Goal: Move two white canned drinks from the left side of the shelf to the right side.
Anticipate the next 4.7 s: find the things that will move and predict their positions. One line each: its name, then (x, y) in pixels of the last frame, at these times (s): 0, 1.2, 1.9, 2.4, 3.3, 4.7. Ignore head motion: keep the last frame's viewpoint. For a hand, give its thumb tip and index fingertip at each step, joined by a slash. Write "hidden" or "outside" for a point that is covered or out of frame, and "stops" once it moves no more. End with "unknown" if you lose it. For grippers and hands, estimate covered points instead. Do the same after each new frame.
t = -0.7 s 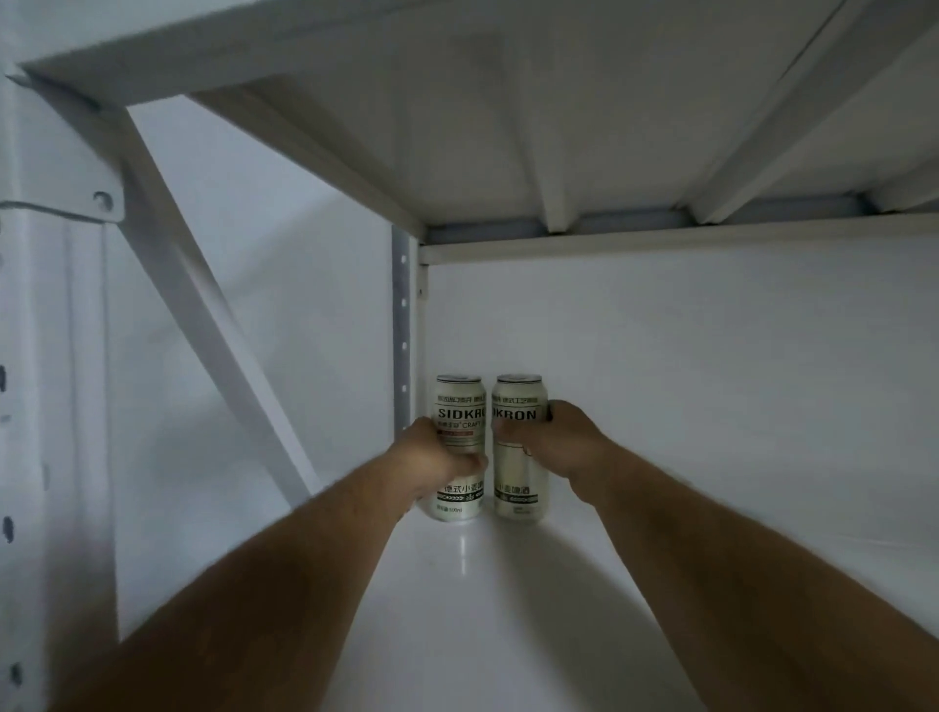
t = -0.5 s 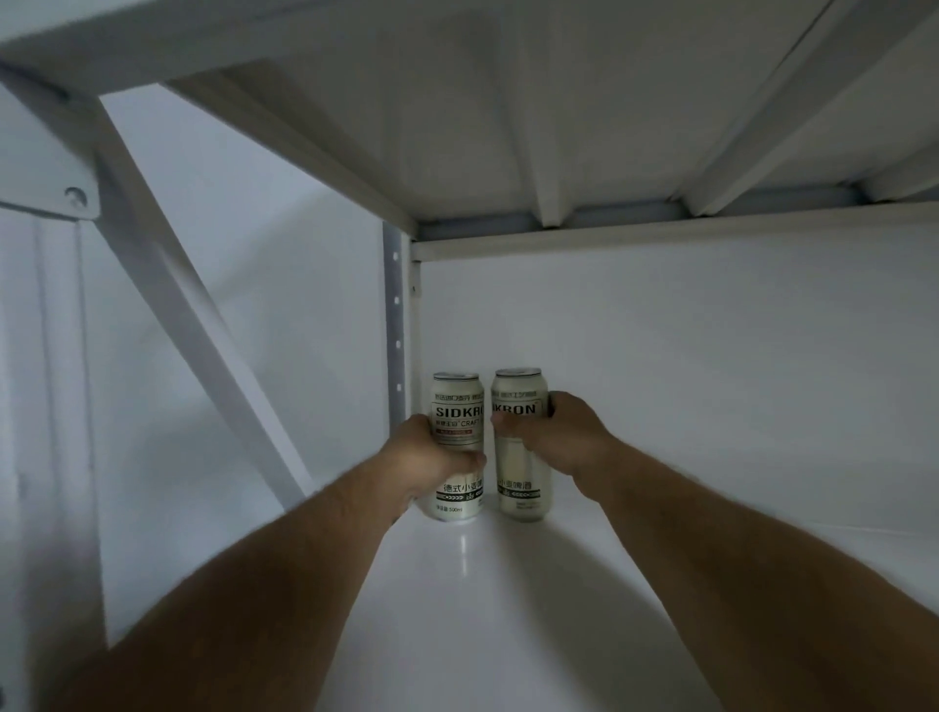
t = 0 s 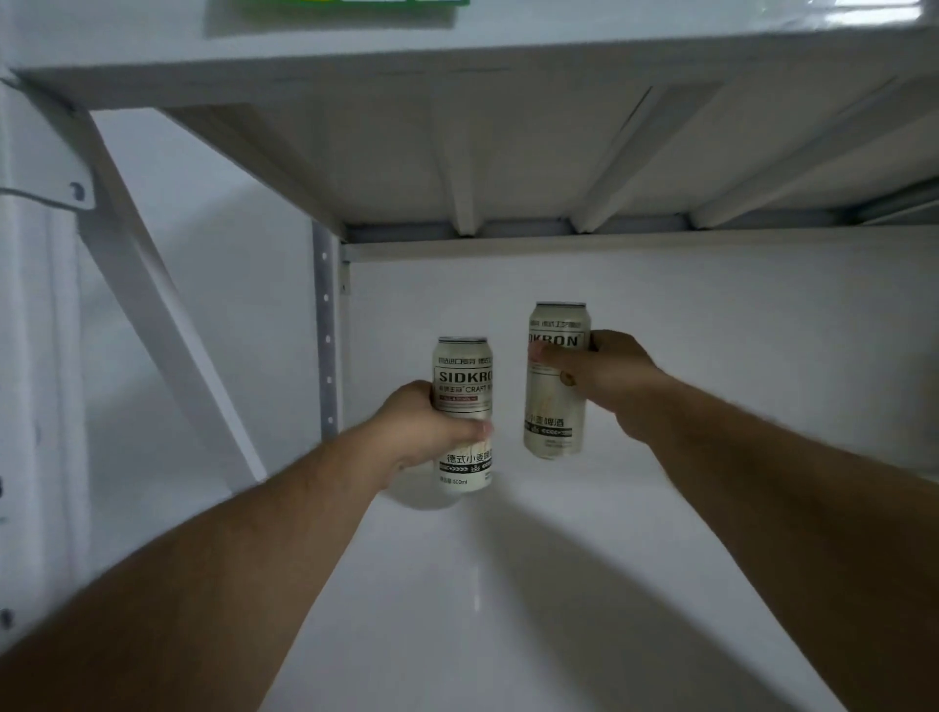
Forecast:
white Sidkron beer can: (462, 414) outside outside outside outside outside
white Sidkron beer can: (556, 380) outside outside outside outside hidden
left hand: (492, 433)/(479, 413) outside outside outside outside outside
right hand: (532, 344)/(545, 355) outside outside outside outside outside

